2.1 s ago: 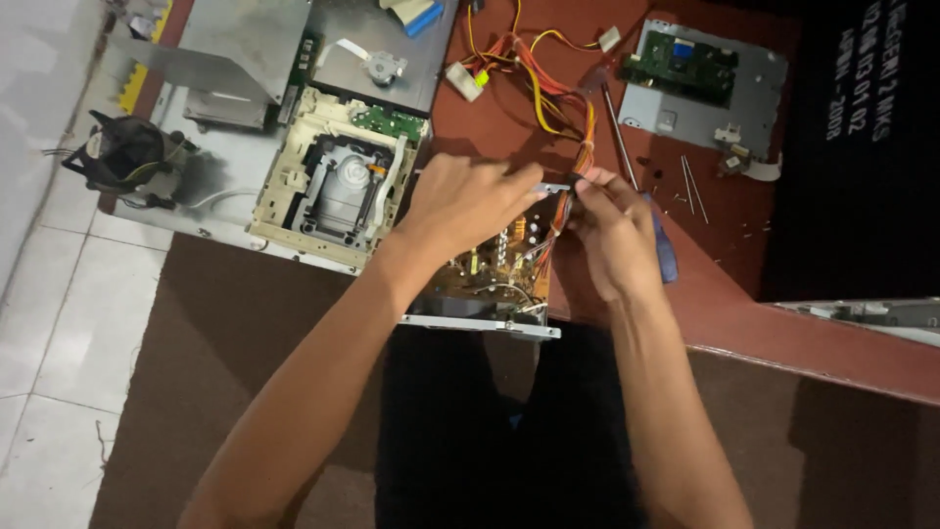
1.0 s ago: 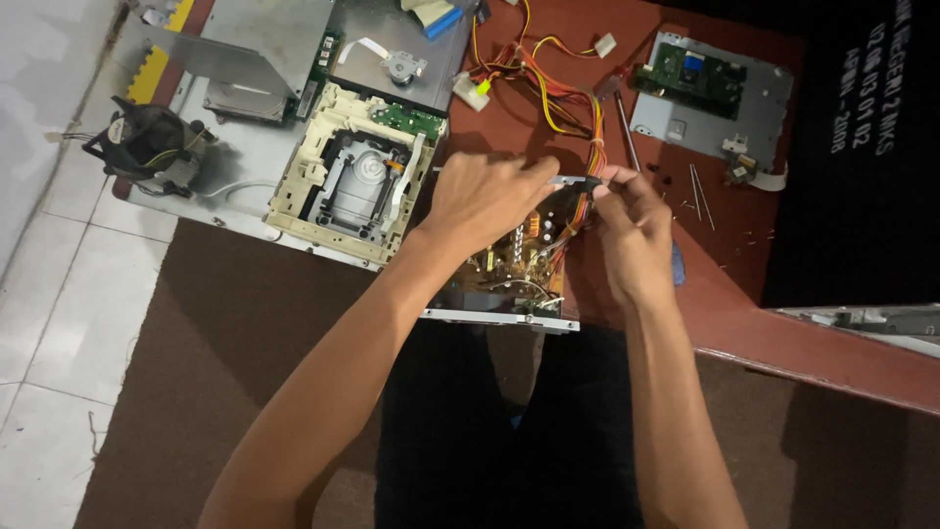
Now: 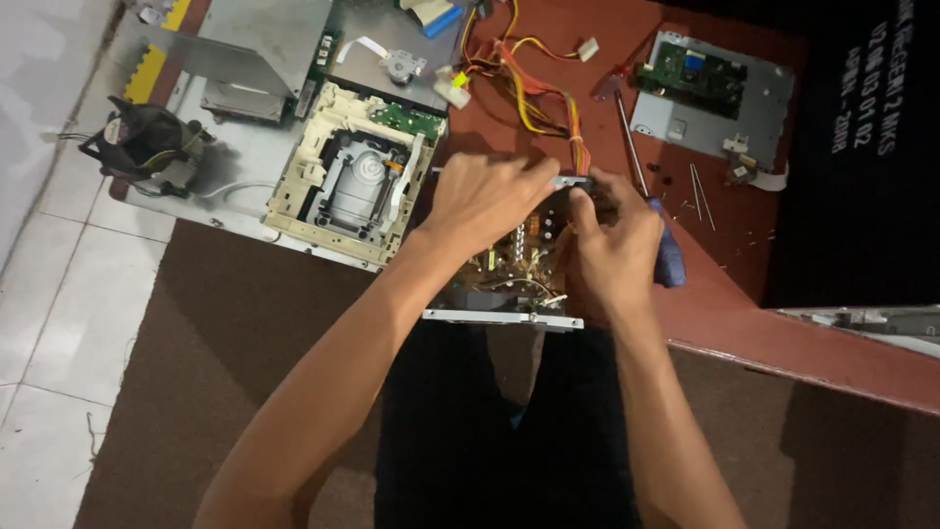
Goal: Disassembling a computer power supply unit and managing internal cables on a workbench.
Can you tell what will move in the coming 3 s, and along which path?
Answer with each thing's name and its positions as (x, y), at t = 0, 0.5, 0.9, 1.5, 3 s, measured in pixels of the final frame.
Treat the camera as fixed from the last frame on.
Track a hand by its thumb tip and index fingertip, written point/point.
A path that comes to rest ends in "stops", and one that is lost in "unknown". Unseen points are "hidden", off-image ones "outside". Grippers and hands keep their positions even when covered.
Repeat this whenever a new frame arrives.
open power supply unit: (510, 250) (509, 257) (506, 257) (504, 258) (519, 272)
red, orange and yellow cable bundle: (535, 91) (556, 96) (556, 91) (537, 90) (544, 101)
left hand: (552, 177)/(544, 170) (551, 188)/(555, 174) (554, 190)/(558, 174) (548, 186)/(549, 183) (549, 233)/(608, 204)
right hand: (573, 195)/(583, 172) (568, 212)/(608, 178) (575, 211)/(596, 191) (560, 212)/(582, 200) (646, 262)/(671, 229)

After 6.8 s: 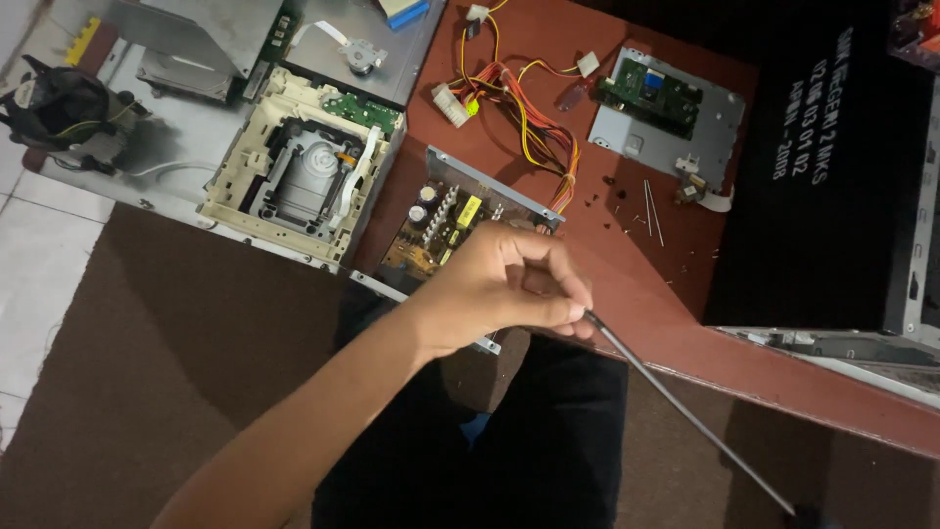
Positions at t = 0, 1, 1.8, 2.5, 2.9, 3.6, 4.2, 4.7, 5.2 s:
open power supply unit: (455, 242) (455, 242) (482, 255) (500, 246) (512, 249) stops
blue-handled screwdriver: hidden (741, 284) (714, 249) (620, 148) (677, 185) (687, 194) (688, 196) (699, 201) (708, 209)
left hand: (581, 320)/(585, 303) (530, 245)/(586, 214) (525, 278)/(550, 246) (571, 212)/(557, 200) (590, 226)/(586, 206) (602, 228)/(599, 216) (606, 230)/(607, 216) (615, 234)/(621, 216) (610, 235)/(613, 223)

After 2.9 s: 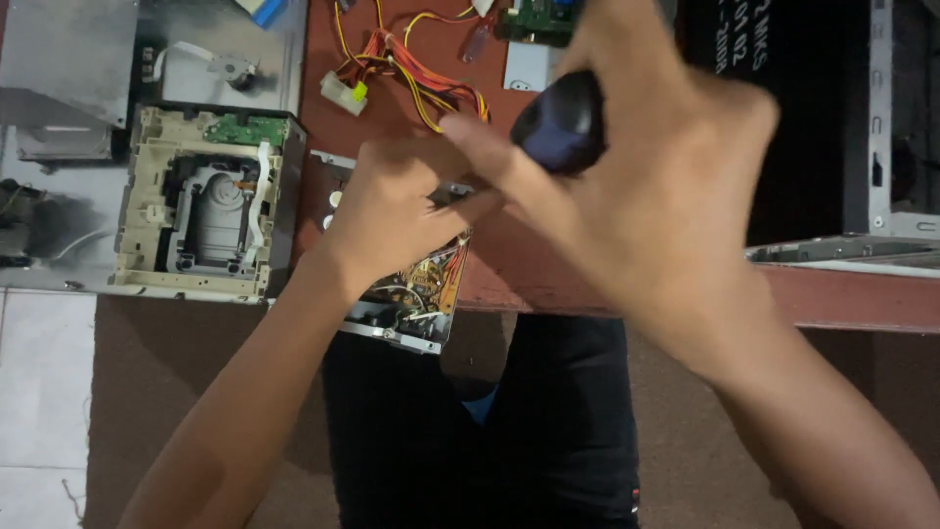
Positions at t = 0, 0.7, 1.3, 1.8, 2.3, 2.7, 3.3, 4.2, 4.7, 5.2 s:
blue-handled screwdriver: (551, 132) (567, 140) (573, 139) (589, 142) (602, 148) (569, 135) (524, 115) (505, 126) (542, 116) (529, 124)
left hand: (494, 194)/(481, 173) (506, 194)/(498, 181) (509, 196)/(504, 180) (519, 198)/(519, 177) (518, 199)/(517, 185) (508, 197)/(504, 179) (508, 195)/(491, 157) (493, 193)/(504, 168) (518, 177)/(512, 156) (513, 190)/(515, 160)
right hand: (454, 106)/(565, 66) (477, 110)/(584, 78) (489, 107)/(592, 81) (499, 108)/(613, 88) (522, 112)/(637, 110) (517, 161)/(555, 42) (413, 116)/outside (491, 117)/(574, 28) (473, 130)/(570, 58) (499, 161)/(490, 55)

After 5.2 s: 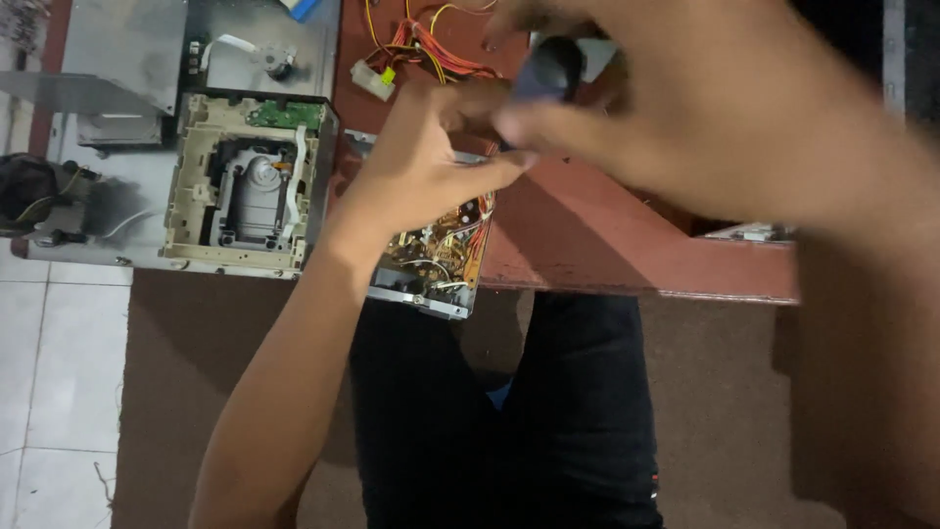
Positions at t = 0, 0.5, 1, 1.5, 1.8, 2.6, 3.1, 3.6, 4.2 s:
blue-handled screwdriver: (539, 88) (540, 102) (532, 120) (530, 118) (540, 112) (533, 107) (541, 107) (546, 117) (543, 101)
left hand: (526, 165)/(527, 137) (544, 156)/(547, 136) (515, 171)/(534, 151) (513, 178)/(526, 154) (538, 186)/(530, 126) (527, 168)/(529, 138) (543, 169)/(506, 138) (529, 176)/(534, 147) (535, 179)/(509, 141)
right hand: (514, 120)/(506, 31) (568, 124)/(519, 21) (562, 145)/(522, 28) (546, 125)/(557, 35) (506, 123)/(548, 45) (536, 145)/(520, 38) (512, 119)/(547, 49) (555, 144)/(502, 24) (547, 119)/(574, 27)

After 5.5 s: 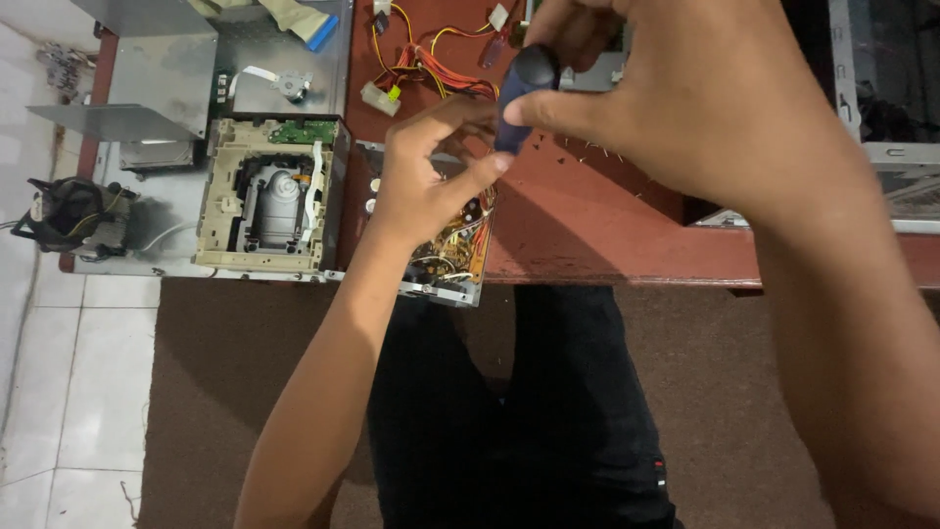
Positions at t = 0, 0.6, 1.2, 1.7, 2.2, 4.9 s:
open power supply unit: (429, 225) (425, 225) (429, 229) (428, 227) (428, 227) (403, 219)
left hand: (511, 163)/(505, 116) (532, 172)/(512, 150) (504, 176)/(495, 146) (502, 170)/(495, 151) (508, 175)/(498, 147) (496, 316)/(481, 300)
right hand: (528, 115)/(548, 40) (475, 23)/(597, 83) (486, 90)/(528, 39) (541, 119)/(491, 43) (509, 123)/(517, 58) unknown

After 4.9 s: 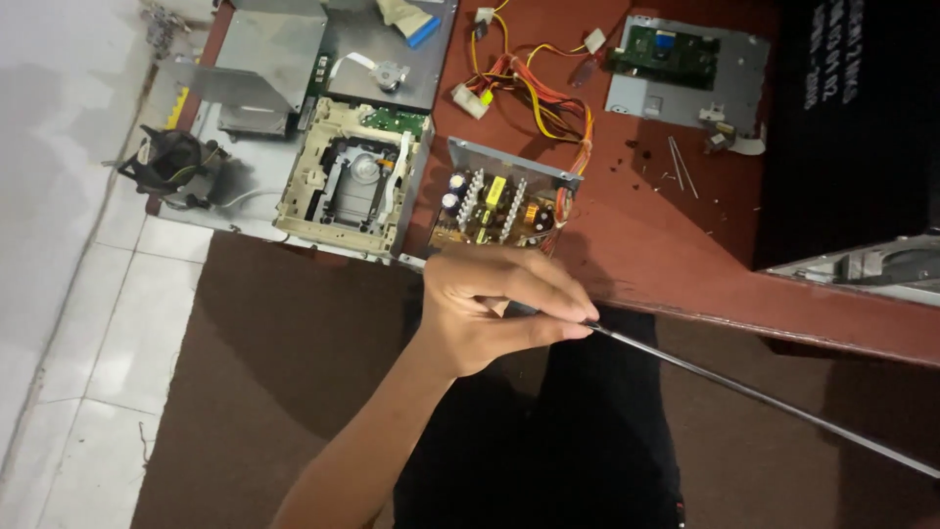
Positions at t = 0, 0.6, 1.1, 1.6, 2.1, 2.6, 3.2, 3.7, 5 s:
blue-handled screwdriver: hidden hidden hidden (738, 286) (654, 234) (637, 232) (535, 244) (534, 233) (575, 211)
left hand: (590, 337)/(579, 320) (569, 320)/(561, 301) (562, 298)/(558, 266) (582, 305)/(596, 270) (561, 287)/(563, 270) (550, 285)/(559, 267) (522, 291)/(529, 274) (531, 276)/(544, 265) (551, 281)/(531, 265)

